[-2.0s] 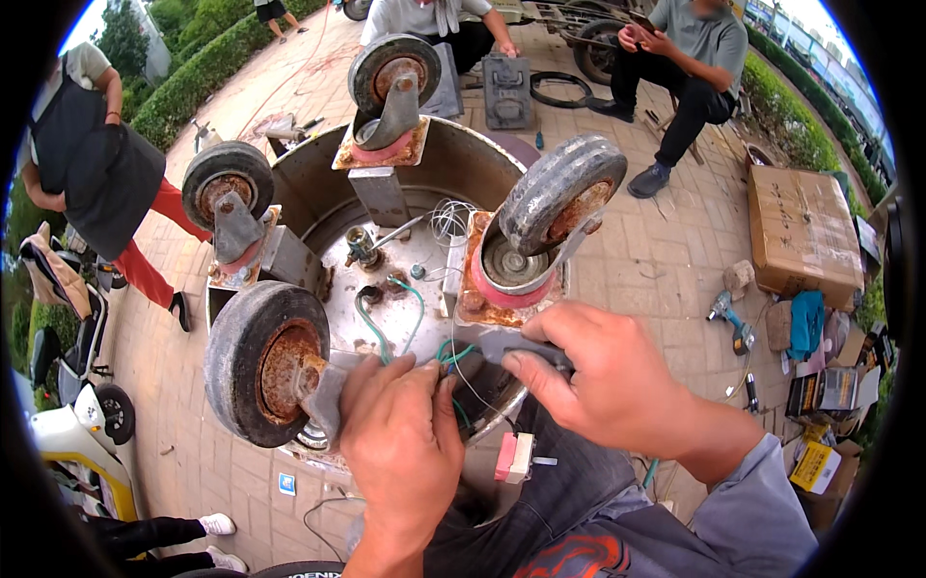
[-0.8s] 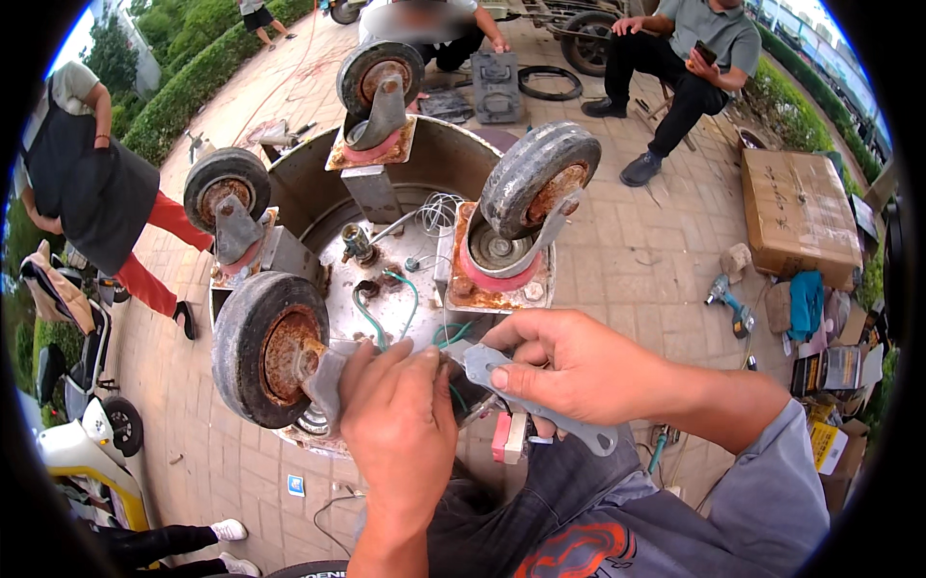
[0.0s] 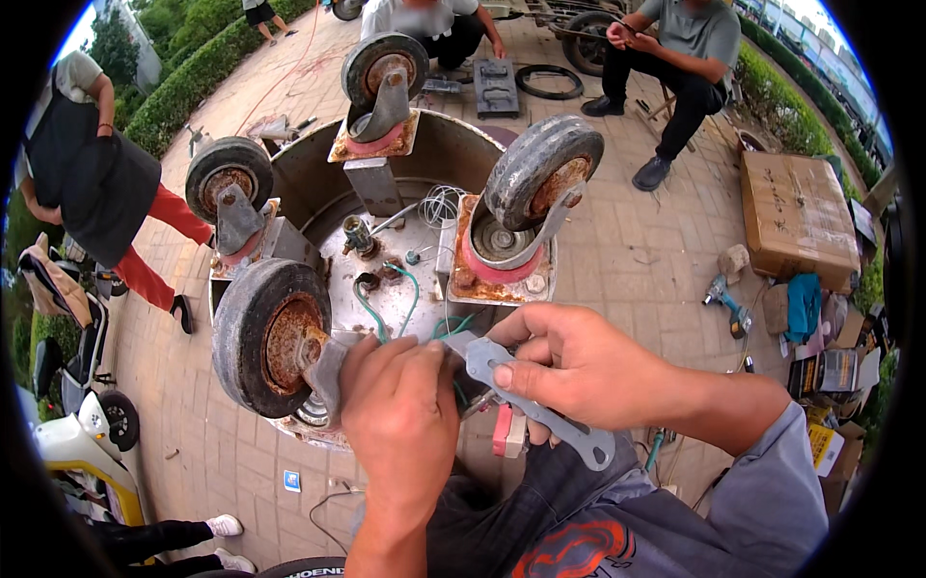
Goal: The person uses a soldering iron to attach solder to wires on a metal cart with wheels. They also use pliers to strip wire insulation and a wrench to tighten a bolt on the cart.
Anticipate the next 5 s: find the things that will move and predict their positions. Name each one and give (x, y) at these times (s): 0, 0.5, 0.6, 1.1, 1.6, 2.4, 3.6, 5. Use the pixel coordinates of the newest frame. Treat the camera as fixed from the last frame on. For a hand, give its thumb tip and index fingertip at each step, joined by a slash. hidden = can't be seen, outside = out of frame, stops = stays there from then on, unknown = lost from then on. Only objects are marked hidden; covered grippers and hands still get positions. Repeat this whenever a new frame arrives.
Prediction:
gray metal utility knife: (530, 399) (540, 412) (549, 379) (515, 338) (497, 324) (492, 315) (494, 339) (495, 336)
right hand: (500, 371)/(491, 352) (508, 363)/(498, 345) (514, 348)/(505, 333) (525, 351)/(509, 311) (519, 345)/(497, 311) (518, 337)/(504, 309) (526, 359)/(510, 329) (522, 350)/(511, 324)

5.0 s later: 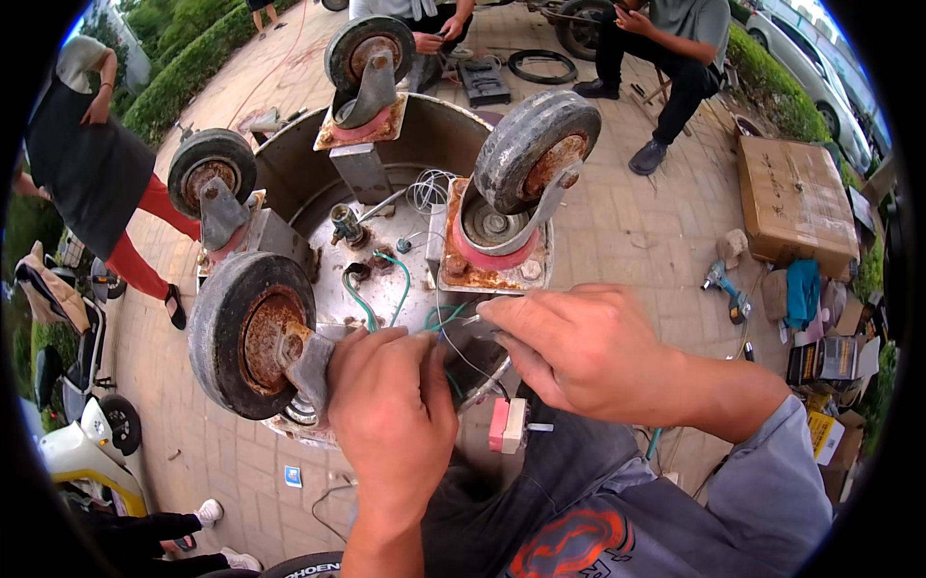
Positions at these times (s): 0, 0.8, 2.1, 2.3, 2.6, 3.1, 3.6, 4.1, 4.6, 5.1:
gray metal utility knife: (489, 327) (543, 314) (614, 350) (578, 313) (534, 279) (499, 280) (506, 281) (519, 271) stops
thin black wire: hidden hidden (462, 319) (451, 300) (460, 289) (464, 291) stops
left hand: (430, 352)/(420, 345) (440, 352)/(432, 342) (446, 335)/(442, 324) (445, 321)/(438, 314) (450, 309)/(439, 312) (454, 310)/(441, 319) (453, 313)/(443, 319) (454, 314)/(448, 321) (455, 316)/(450, 324) (454, 311)/(447, 312)
right hand: (518, 341)/(505, 314) (557, 333)/(532, 301) (606, 365)/(603, 357) (584, 328)/(588, 307) (564, 311)/(549, 269) (552, 307)/(534, 274) (557, 307)/(534, 271) (565, 306)/(547, 271) (562, 294)/(542, 263) (561, 292)/(550, 262)

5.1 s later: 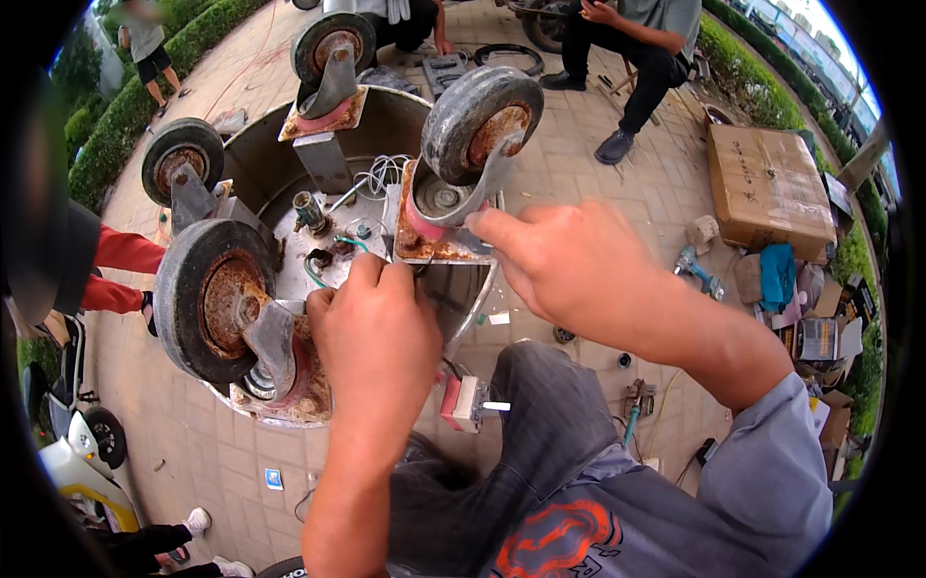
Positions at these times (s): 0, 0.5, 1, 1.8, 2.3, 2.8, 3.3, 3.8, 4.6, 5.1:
gray metal utility knife: (472, 240) (521, 341) (527, 343) (466, 280) (435, 266) (439, 233) (508, 271) (499, 259) (481, 281) (472, 316)
thin black wire: (424, 269) (421, 286) (425, 286) (417, 288) (405, 290) (408, 293) (416, 289) (423, 294) stops
left hand: (411, 288)/(404, 290) (405, 309)/(402, 298) (411, 309)/(408, 311) (398, 296)/(387, 297) (391, 300)/(381, 300) (392, 304)/(387, 300) (399, 309)/(393, 305) (407, 313)/(399, 308) (417, 316)/(411, 307) (413, 316)/(410, 305)
right hand: (515, 263)/(503, 235) (487, 304)/(467, 301) (498, 299)/(475, 304) (494, 281)/(482, 256) (473, 262)/(466, 246) (468, 262)/(473, 240) (482, 256)/(466, 257) (503, 280)/(499, 263) (496, 281)/(506, 256) (477, 301)/(453, 281)

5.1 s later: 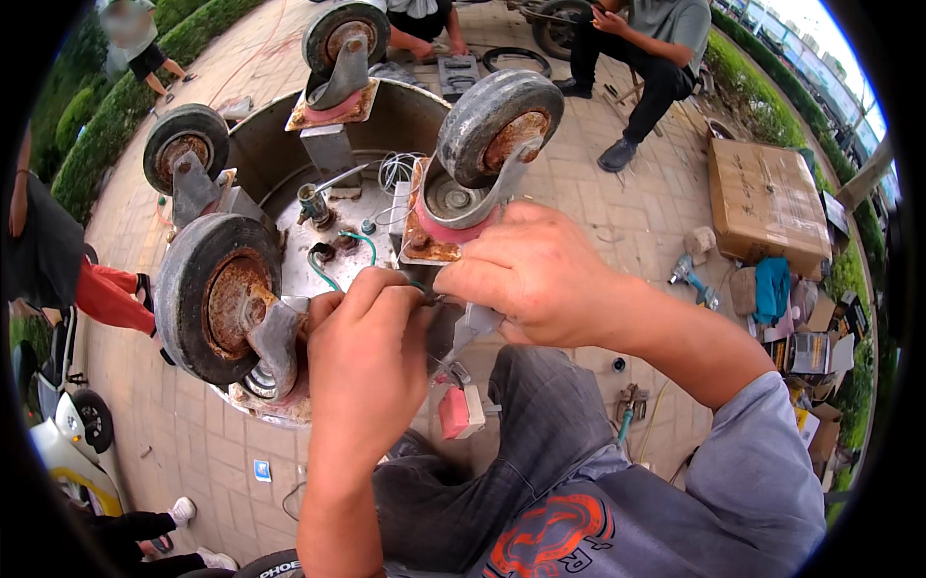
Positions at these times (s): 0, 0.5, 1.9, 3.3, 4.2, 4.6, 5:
gray metal utility knife: (477, 318) (550, 292) (463, 258) (477, 258) (455, 305) (471, 312) (457, 317)
thin black wire: (433, 299) (434, 298) (422, 296) (436, 296) (425, 313) (425, 313) (427, 322)
left hand: (418, 315)/(416, 304) (418, 313)/(415, 302) (405, 304)/(401, 297) (422, 312)/(418, 302) (406, 333)/(407, 313) stops
right hand: (483, 303)/(460, 282) (466, 293)/(508, 309) (460, 283)/(474, 276) (483, 273)/(489, 260) (467, 304)/(460, 291) (480, 307)/(462, 296) (480, 313)/(466, 304)

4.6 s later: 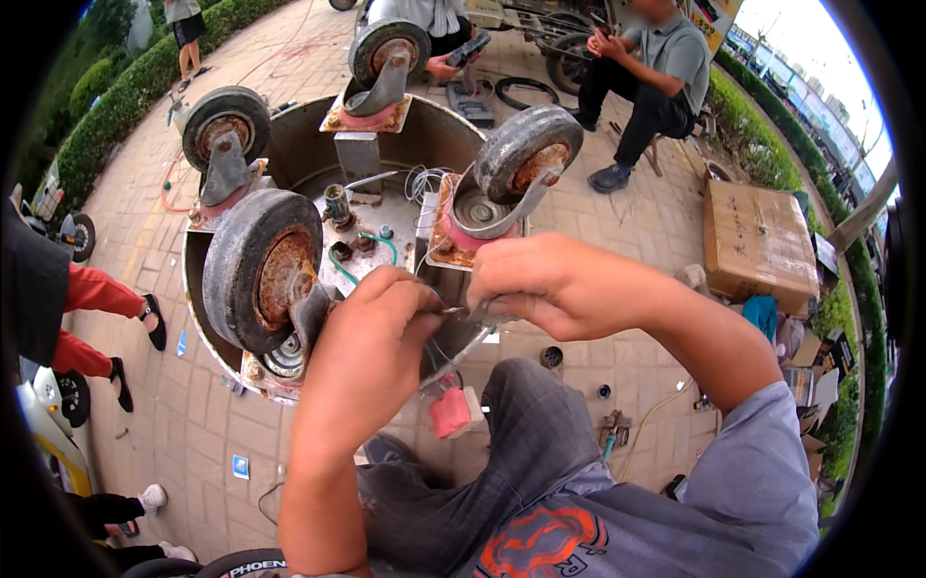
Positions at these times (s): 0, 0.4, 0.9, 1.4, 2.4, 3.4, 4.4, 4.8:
gray metal utility knife: (489, 312) (475, 316) (524, 335) (535, 367) (587, 406) hidden (517, 440) (517, 440)
teal-handled soldering iron: (609, 445) (609, 445) (609, 445) (609, 445) (609, 445) (605, 448) (579, 380) (574, 374)
white spool of solder wire: hidden hidden hidden hidden (513, 366) (513, 366) (507, 386) (522, 442)
thin black wire: (446, 311) (447, 319) (447, 304) (446, 293) (385, 302) hidden hidden hidden
left hand: (428, 325)/(431, 308) (430, 331)/(433, 313) (429, 318)/(428, 302) (429, 309)/(429, 293) (371, 320)/(374, 301) (536, 524)/(548, 489) (501, 398)/(497, 375) (504, 453)/(510, 432)
right hand: (497, 309)/(483, 297) (496, 314)/(485, 305) (500, 310)/(502, 307) (497, 265)/(485, 291) (586, 395)/(587, 393) (598, 452)/(595, 461) (569, 396)/(571, 394) (566, 388)/(570, 394)

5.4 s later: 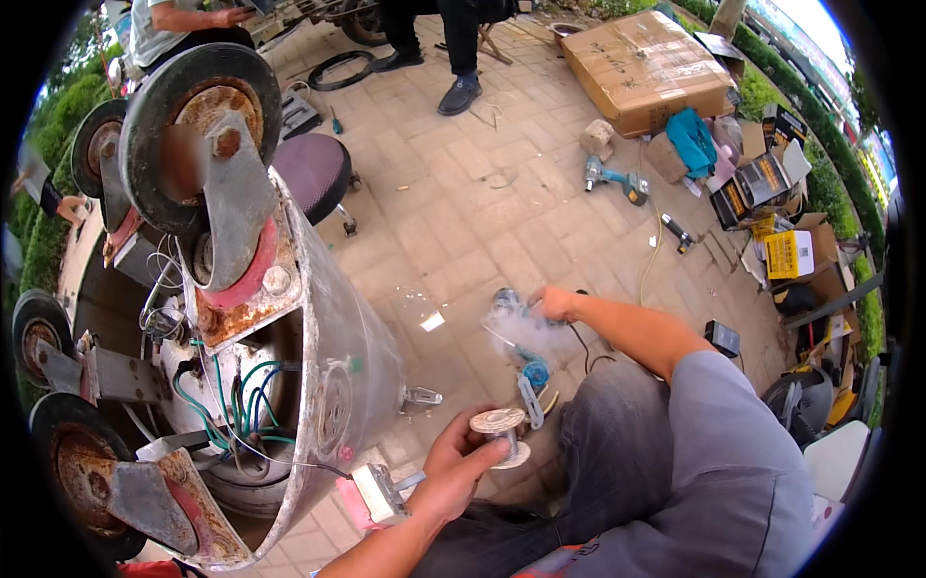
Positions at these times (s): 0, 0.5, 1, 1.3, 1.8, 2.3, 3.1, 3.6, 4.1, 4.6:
teal-handled soldering iron: (530, 303) (545, 303) (552, 299) (609, 232) (489, 394) (425, 395) (420, 376) (415, 381) (423, 378) (426, 385)
white spool of solder wire: (501, 436) (500, 469) outside (187, 481) (182, 406) (186, 410) (196, 404) (199, 404) (202, 403) hidden
left hand: (505, 444)/(496, 409) (513, 490)/(496, 438) outside/(193, 521) (248, 480)/(174, 427) (217, 408)/(174, 384) (226, 418)/(178, 389) (237, 416)/(183, 383) (239, 417)/(187, 383) (244, 414)/(188, 381) unknown
right hand: (529, 316)/(528, 310) (523, 297)/(516, 301) (543, 303)/(538, 297) (660, 211)/(604, 211) (528, 330)/(505, 247) (515, 360)/(491, 296) (513, 358)/(487, 279) (510, 365)/(481, 282) (515, 363)/(485, 293) (514, 382)/(480, 321)

